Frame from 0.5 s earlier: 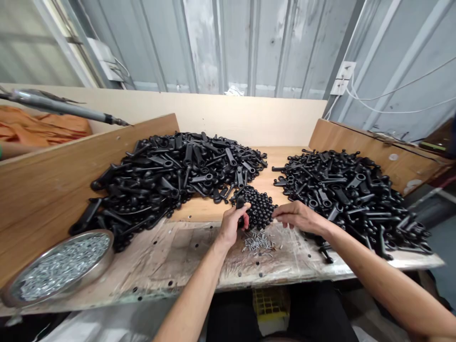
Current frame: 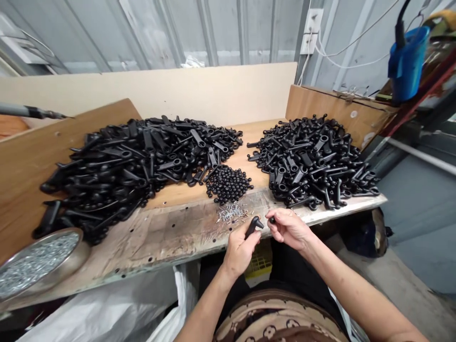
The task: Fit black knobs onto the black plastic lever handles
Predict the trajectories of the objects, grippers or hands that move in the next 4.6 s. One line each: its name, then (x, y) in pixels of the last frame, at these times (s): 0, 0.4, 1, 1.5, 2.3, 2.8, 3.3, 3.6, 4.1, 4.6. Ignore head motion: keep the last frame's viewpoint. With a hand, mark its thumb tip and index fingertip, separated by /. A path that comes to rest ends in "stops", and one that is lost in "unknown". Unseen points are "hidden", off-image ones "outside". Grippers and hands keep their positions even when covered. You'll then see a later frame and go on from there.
black plastic lever handle: (252, 227) (253, 232) (251, 233) (245, 221) hidden hidden hidden hidden hidden hidden
black plastic lever handle: hidden hidden hidden hidden hidden (204, 167) (191, 207) (196, 210) (195, 207) (222, 214)
small round black knob: (271, 219) (270, 229) (260, 228) (250, 216) hidden hidden hidden hidden hidden hidden
small round black knob: hidden hidden hidden hidden hidden hidden hidden hidden (249, 184) (246, 202)
left hand: (257, 231)/(259, 221) (258, 234)/(262, 226) (250, 235)/(249, 222) (245, 226)/(248, 217) (200, 200)/(183, 191) (186, 203)/(172, 196) (184, 196)/(196, 196) (197, 197)/(207, 198) (200, 202)/(202, 206) (232, 210)/(233, 208)
right hand: (275, 215)/(268, 217) (273, 228)/(269, 227) (263, 227)/(260, 229) (256, 216)/(257, 223) (309, 114)/(312, 107) (211, 174)/(209, 176) (194, 209)/(198, 207) (208, 204)/(200, 203) (251, 188)/(252, 188) (248, 205)/(243, 202)

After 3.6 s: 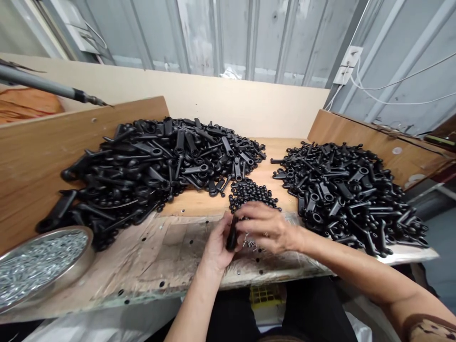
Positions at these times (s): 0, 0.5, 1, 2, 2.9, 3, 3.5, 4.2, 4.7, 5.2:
black plastic lever handle: (232, 233) (226, 226) (258, 241) (306, 281) (305, 256) (312, 230) (356, 130) hidden hidden hidden
black plastic lever handle: hidden hidden hidden hidden hidden hidden hidden (244, 168) (240, 176) (236, 204)
small round black knob: hidden (278, 205) (287, 232) (327, 281) (312, 254) (328, 228) hidden hidden hidden hidden
left hand: (233, 216)/(240, 218) (234, 222)/(234, 225) (273, 240)/(268, 234) (313, 283)/(315, 275) (301, 259)/(300, 237) (309, 247)/(300, 213) (244, 201)/(230, 187) (205, 198)/(200, 193) (226, 200)/(211, 188) (241, 206)/(242, 205)
right hand: (252, 230)/(241, 226) (280, 211)/(281, 211) (290, 236)/(283, 231) (332, 289)/(324, 274) (324, 259)/(314, 260) (335, 234)/(324, 232) (365, 131)/(367, 130) (252, 177)/(251, 178) (243, 175)/(245, 179) (272, 192)/(272, 194)

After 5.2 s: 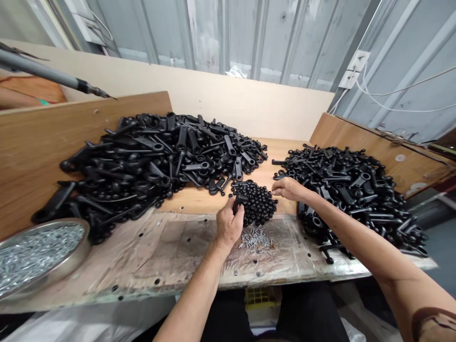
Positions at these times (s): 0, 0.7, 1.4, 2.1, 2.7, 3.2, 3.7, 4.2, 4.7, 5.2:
black plastic lever handle: (236, 204) (242, 211) (282, 255) (285, 265) (289, 239) (354, 144) hidden hidden hidden hidden
black plastic lever handle: hidden hidden hidden hidden hidden hidden hidden (243, 187) (224, 173) (206, 190)
small round black knob: hidden (279, 202) (303, 253) (292, 257) (297, 236) hidden hidden hidden hidden hidden
left hand: (240, 207)/(241, 206) (249, 213)/(250, 213) (287, 259)/(292, 259) (284, 262)/(280, 254) (280, 242)/(282, 229) (229, 185)/(209, 173) (221, 184)/(204, 173) (217, 185)/(209, 177) (231, 183)/(229, 177) (219, 185)/(219, 182)
right hand: (272, 194)/(272, 196) (282, 208)/(276, 205) (310, 255)/(301, 250) (305, 263)/(296, 260) (312, 238)/(303, 241) (359, 143)/(357, 142) (254, 179)/(252, 180) (253, 192)/(251, 188) (240, 183)/(240, 177) (291, 203)/(288, 204)

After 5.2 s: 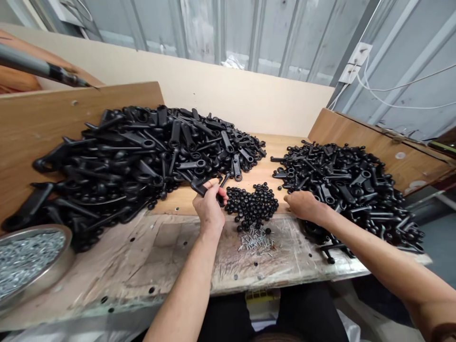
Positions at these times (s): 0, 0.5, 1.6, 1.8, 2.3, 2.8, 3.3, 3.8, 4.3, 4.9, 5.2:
black plastic lever handle: (204, 191) (217, 243) (273, 296) (288, 293) (297, 286) (295, 292) (300, 290) (298, 282) (300, 286) (297, 287) (291, 298)
small round black knob: hidden hidden (314, 275) (324, 285) (318, 287) (306, 288) (310, 287) (309, 281) (309, 282) (309, 283) (301, 298)
left hand: (218, 185)/(218, 182) (239, 233)/(237, 230) (294, 298)/(290, 296) (303, 296)/(305, 302) (297, 283)/(298, 281) (295, 289)/(293, 289) (301, 287)/(301, 293) (294, 285)/(290, 278) (290, 293)/(285, 267) (295, 296)/(294, 271) (281, 279)/(297, 311)
right hand: (293, 203)/(289, 203) (294, 207)/(290, 210) (323, 280)/(306, 265) (332, 287)/(318, 278) (327, 288)/(311, 282) (319, 296)/(307, 295) (324, 293)/(316, 293) (320, 281)/(314, 284) (317, 273)/(316, 279) (317, 282)/(308, 282) (308, 302)/(296, 300)

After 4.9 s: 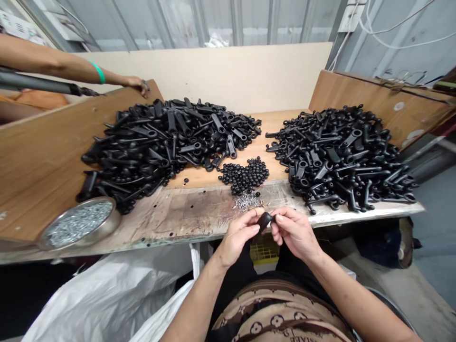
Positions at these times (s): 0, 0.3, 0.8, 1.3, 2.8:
black plastic lever handle: (264, 221) (261, 230) (258, 195) (325, 125) hidden
black plastic lever handle: hidden hidden hidden (220, 155) (203, 198)
small round black knob: (273, 219) (268, 230) hidden hidden hidden
left hand: (259, 225)/(265, 214) (253, 218)/(268, 241) (249, 184)/(252, 180) (221, 160)/(220, 159) (214, 203)/(214, 194)
right hand: (278, 216)/(274, 218) (271, 230)/(265, 231) (273, 193)/(272, 198) (331, 127)/(331, 125) (257, 181)/(255, 180)

